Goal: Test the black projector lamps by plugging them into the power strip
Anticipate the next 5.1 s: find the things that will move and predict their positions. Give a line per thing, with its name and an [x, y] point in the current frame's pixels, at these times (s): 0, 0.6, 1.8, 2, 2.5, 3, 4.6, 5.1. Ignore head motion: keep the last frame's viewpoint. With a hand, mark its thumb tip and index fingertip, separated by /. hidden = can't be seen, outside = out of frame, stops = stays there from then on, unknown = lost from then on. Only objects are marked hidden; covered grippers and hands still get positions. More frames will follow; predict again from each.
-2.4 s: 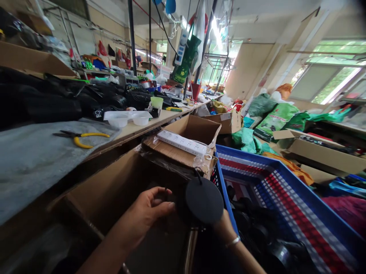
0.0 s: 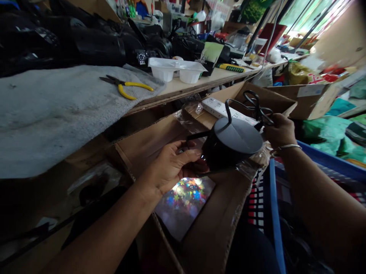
black projector lamp with cord: [231, 145] [234, 146] [235, 148] [236, 149] [237, 150] [232, 163] [270, 257] outside
left hand: [202, 152]/[196, 146] [202, 153]/[197, 146] [204, 154]/[198, 147] [204, 156]/[198, 148] [204, 155]/[198, 147] [215, 176]/[217, 157] outside/[280, 235] outside
right hand: [263, 123]/[261, 119] [263, 123]/[261, 118] [261, 121]/[260, 119] [257, 125]/[259, 119] [255, 124]/[258, 124] [270, 156]/[270, 146] outside/[273, 222] unknown

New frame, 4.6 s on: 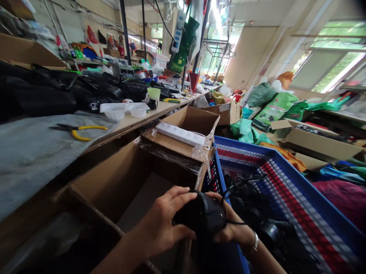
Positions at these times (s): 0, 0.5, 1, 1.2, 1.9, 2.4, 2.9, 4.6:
black projector lamp with cord: [201, 215] outside outside hidden hidden hidden hidden hidden
black projector lamp with cord: hidden hidden hidden hidden [291, 218] [228, 203] [192, 179] [176, 154]
left hand: [198, 236]/[197, 197] outside/[228, 212] [207, 215]/[197, 195] [204, 212]/[193, 196] [230, 212]/[217, 205] [213, 217]/[215, 202] [176, 181]/[171, 180] [168, 164]/[168, 166]

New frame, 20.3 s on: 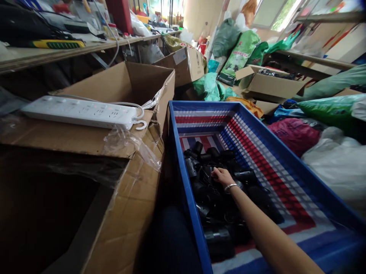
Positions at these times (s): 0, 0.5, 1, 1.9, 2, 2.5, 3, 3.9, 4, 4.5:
black projector lamp with cord: hidden hidden [270, 253] outside outside outside outside [16, 195] [18, 194] [30, 179]
right hand: [212, 169]/[211, 175] [196, 179]/[199, 183] outside outside/[203, 260] outside/[193, 264] outside/[191, 188] unknown

